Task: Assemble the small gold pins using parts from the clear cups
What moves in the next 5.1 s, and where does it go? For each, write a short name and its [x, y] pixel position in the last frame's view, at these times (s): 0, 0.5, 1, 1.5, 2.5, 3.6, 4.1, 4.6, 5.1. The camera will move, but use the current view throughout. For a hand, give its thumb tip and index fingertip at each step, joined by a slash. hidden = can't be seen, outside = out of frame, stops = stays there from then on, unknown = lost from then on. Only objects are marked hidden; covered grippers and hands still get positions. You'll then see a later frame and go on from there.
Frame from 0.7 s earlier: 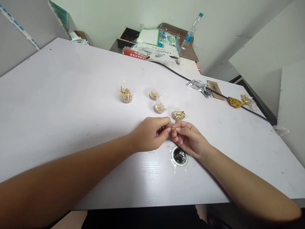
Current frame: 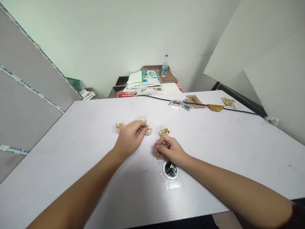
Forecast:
left hand: [147, 128]/[147, 129] [146, 127]/[148, 129] [146, 128]/[146, 130] [146, 128]/[146, 130] [146, 126]/[148, 128] [147, 122]/[147, 123] [150, 133]/[146, 136] [155, 140]/[157, 141] [157, 143]/[153, 143]
right hand: [154, 147]/[159, 146] [155, 148]/[158, 146] [155, 148]/[158, 145] [155, 148]/[157, 146] [154, 148]/[157, 146] [155, 148]/[157, 145] [156, 146]/[158, 144] [159, 144]/[160, 144] [159, 142]/[160, 143]

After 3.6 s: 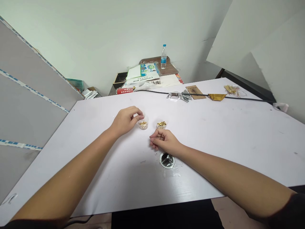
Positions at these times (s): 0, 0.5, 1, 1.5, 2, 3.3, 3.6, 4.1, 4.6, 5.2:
left hand: [142, 116]/[142, 117] [144, 126]/[141, 130] [150, 134]/[153, 134] [152, 136]/[148, 136] [151, 136]/[152, 134] [151, 136]/[149, 130] stops
right hand: [149, 140]/[152, 138] [150, 139]/[153, 137] [154, 137]/[155, 137] [154, 135]/[156, 136] [153, 135]/[156, 135] [152, 138]/[153, 139] stops

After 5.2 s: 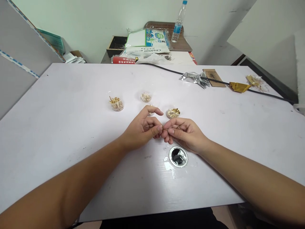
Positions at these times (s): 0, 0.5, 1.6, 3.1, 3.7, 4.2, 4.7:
left hand: [165, 128]/[161, 116] [164, 128]/[160, 117] [165, 128]/[158, 118] [160, 128]/[161, 121] [161, 125]/[163, 122] [163, 128]/[163, 118] [163, 130]/[161, 132]

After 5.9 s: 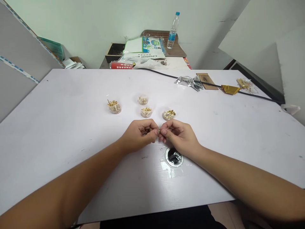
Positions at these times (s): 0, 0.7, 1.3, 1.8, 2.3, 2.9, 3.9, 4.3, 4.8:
left hand: [158, 132]/[157, 136] [160, 133]/[159, 137] [160, 134]/[159, 137] [161, 134]/[161, 137] [160, 135]/[160, 138] [158, 136]/[158, 138] [159, 138]/[157, 141] stops
right hand: [160, 128]/[162, 131] [162, 127]/[163, 133] [162, 128]/[164, 133] [161, 129]/[164, 133] [162, 130]/[166, 133] [162, 130]/[167, 134] [162, 132]/[166, 137] stops

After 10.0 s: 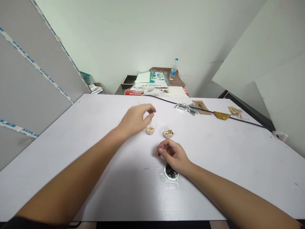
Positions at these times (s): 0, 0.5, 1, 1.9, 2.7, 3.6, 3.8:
tiny pale gold pin part: hidden hidden [150, 117] [156, 139] [157, 143] [157, 146] [158, 146]
left hand: [152, 116]/[154, 114] [145, 119]/[149, 121] [148, 116]/[150, 117] [158, 138]/[155, 135] [158, 141]/[154, 138] [159, 142]/[152, 140] [160, 141]/[150, 140]
right hand: [158, 148]/[159, 150] [158, 149]/[155, 148] [158, 148]/[155, 147] [159, 146]/[158, 144] [159, 147]/[159, 146] [159, 147]/[165, 148] [160, 147]/[167, 149]

